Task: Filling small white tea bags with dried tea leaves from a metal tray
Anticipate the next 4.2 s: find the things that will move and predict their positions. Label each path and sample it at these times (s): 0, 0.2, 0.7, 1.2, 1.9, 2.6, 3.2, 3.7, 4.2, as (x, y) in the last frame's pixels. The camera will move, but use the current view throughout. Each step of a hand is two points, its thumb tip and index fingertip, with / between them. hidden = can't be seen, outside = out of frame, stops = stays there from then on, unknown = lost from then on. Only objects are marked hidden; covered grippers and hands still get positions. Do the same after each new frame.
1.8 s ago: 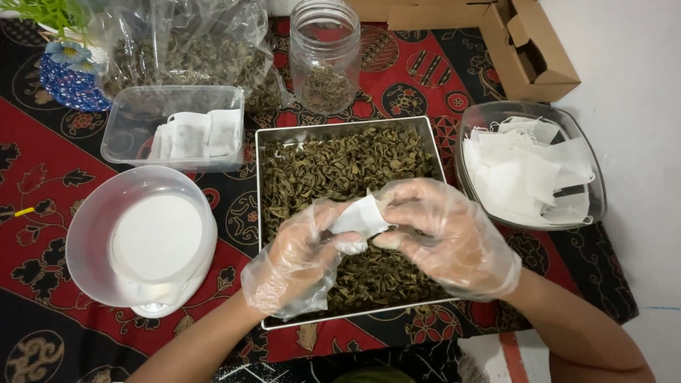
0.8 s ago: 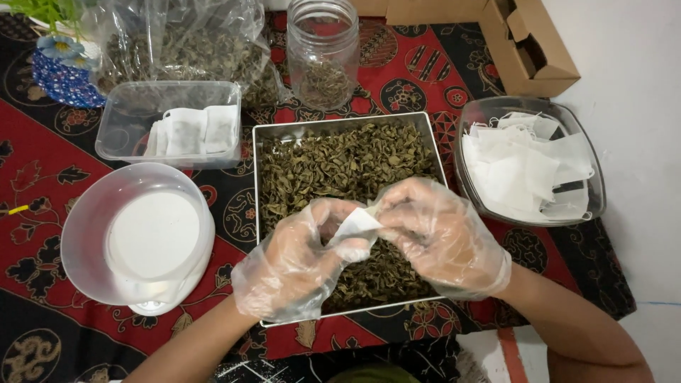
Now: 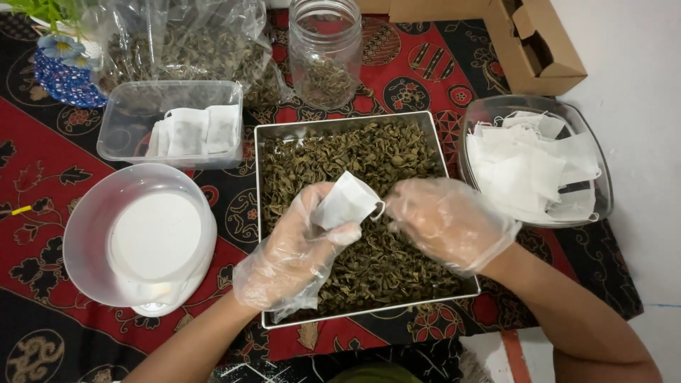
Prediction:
small white tea bag: (346, 202) (352, 204) (361, 215) (365, 224) (366, 239) (358, 248) (362, 221) (368, 232) (370, 245)
left hand: (343, 225)/(344, 197) (342, 222)/(347, 196) (345, 230)/(363, 207) (354, 236)/(375, 217) (351, 229)/(362, 221) (358, 244)/(364, 246) (354, 237)/(363, 215) (358, 239)/(370, 217) (347, 254)/(358, 235)
right hand: (418, 185)/(413, 190) (417, 189)/(416, 187) (412, 207)/(403, 201) (397, 228)/(388, 211) (393, 223)/(376, 218) (377, 251)/(377, 256) (393, 222)/(393, 214) (398, 229)/(389, 216) (400, 240)/(375, 218)

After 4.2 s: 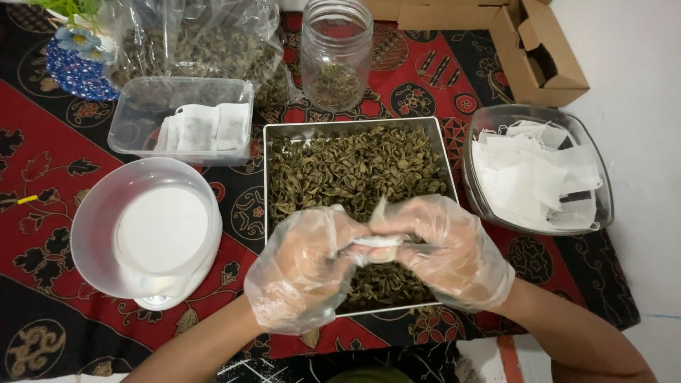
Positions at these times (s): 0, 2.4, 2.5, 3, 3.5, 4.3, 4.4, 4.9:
small white tea bag: (377, 247) (122, 257) (122, 257) (122, 257) (122, 257) (62, 160) (95, 111) (151, 138)
left hand: (351, 256)/(362, 238) (315, 199)/(335, 181) (316, 188)/(335, 175) (310, 225)/(311, 211) (360, 257)/(352, 265) (312, 195)/(314, 190) (314, 180)/(313, 193) (305, 186)/(312, 175)
right hand: (404, 244)/(381, 221) (170, 114)/(116, 89) (156, 124)/(115, 92) (153, 152)/(154, 142) (139, 219)/(148, 202) (111, 136)/(100, 128) (117, 77)/(111, 89) (163, 110)/(149, 112)

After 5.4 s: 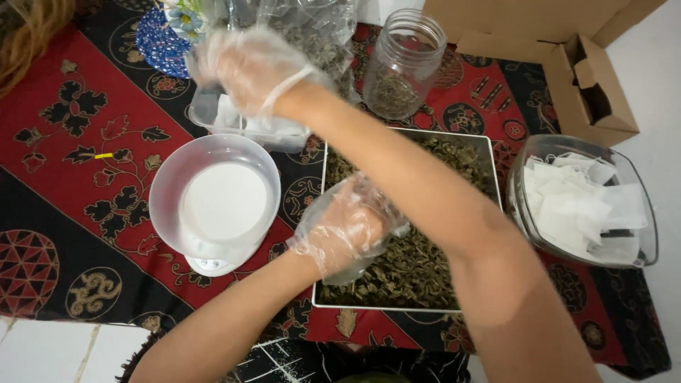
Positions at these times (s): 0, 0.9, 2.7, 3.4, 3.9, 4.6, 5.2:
small white tea bag: hidden hidden (483, 236) (429, 222) (422, 223) (424, 217) (423, 209)
left hand: (357, 182)/(381, 175) (349, 169)/(394, 174) (446, 244)/(435, 189) (411, 207)/(415, 205) (405, 210)/(416, 207) (405, 206)/(420, 203) (412, 211)/(409, 206)
right hand: (239, 81)/(209, 79) (560, 217)/(554, 206) (537, 213)/(508, 201) (460, 216)/(448, 213) (451, 219)/(443, 214) (449, 212)/(441, 207) (442, 204)/(436, 196)

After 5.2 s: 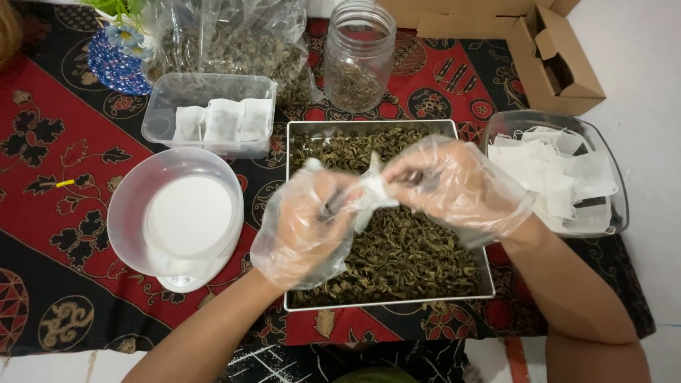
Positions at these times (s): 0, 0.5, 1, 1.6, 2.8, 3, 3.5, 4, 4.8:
small white tea bag: (371, 197) (354, 175) (355, 167) (356, 192) (356, 195) (354, 194) (361, 197) (361, 203) (368, 209)
left hand: (360, 201)/(356, 196) (357, 195)/(356, 180) (351, 195)/(344, 199) (359, 201)/(359, 209) (356, 211)/(356, 190) (347, 208)/(356, 186) (373, 206)/(348, 217) (359, 215)/(365, 201) (371, 225)/(364, 206)
right hand: (390, 190)/(384, 183) (373, 197)/(368, 190) (376, 188)/(368, 186) (382, 218)/(361, 191) (395, 170)/(387, 172) (387, 201)/(387, 182) (432, 173)/(409, 172) (401, 204)/(397, 211) (393, 191)/(387, 185)

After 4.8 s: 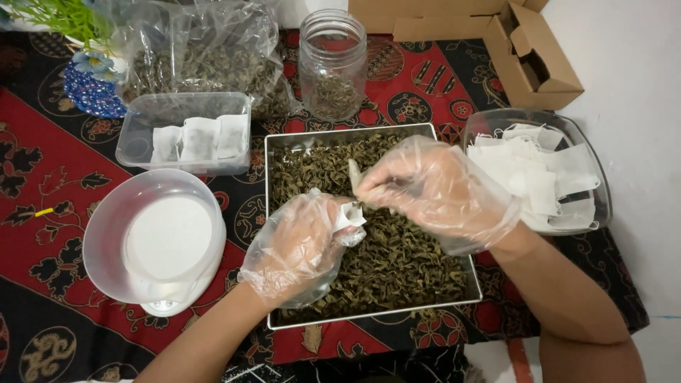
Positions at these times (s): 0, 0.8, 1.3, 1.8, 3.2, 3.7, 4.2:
small white tea bag: (348, 217) (341, 214) (340, 216) (339, 210) (345, 219) (336, 221) (330, 211)
left hand: (351, 233)/(345, 214) (344, 222)/(336, 218) (343, 228)/(340, 213) (348, 220)/(342, 210) (332, 235)/(341, 223) (340, 230)/(346, 213) (343, 218)/(339, 212)
right hand: (364, 199)/(358, 194) (358, 204)/(350, 193) (421, 219)/(364, 178) (378, 229)/(370, 229) (386, 211)/(362, 192) (378, 221)/(347, 195) (348, 210)/(344, 190)

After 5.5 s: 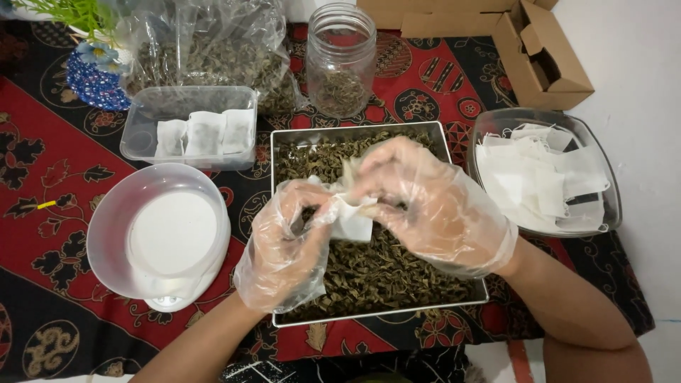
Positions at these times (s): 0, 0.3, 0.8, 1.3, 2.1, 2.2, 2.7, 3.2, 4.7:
small white tea bag: (350, 216) (342, 201) (335, 193) (353, 210) (377, 223) (379, 226) stops
left hand: (329, 211)/(335, 206) (341, 221)/(341, 193) (339, 207)/(342, 186) (354, 221)/(356, 203) (361, 237)/(372, 214) (362, 238)/(374, 217) (368, 242)/(384, 225) (383, 251)/(384, 234) (365, 236)/(384, 232)
right hand: (372, 208)/(353, 203) (365, 207)/(356, 190) (380, 191)/(389, 192) (425, 225)/(412, 197) (404, 230)/(408, 218) (402, 231)/(406, 216) (387, 252)/(393, 231) (402, 236)/(404, 229) (419, 221)/(422, 205)

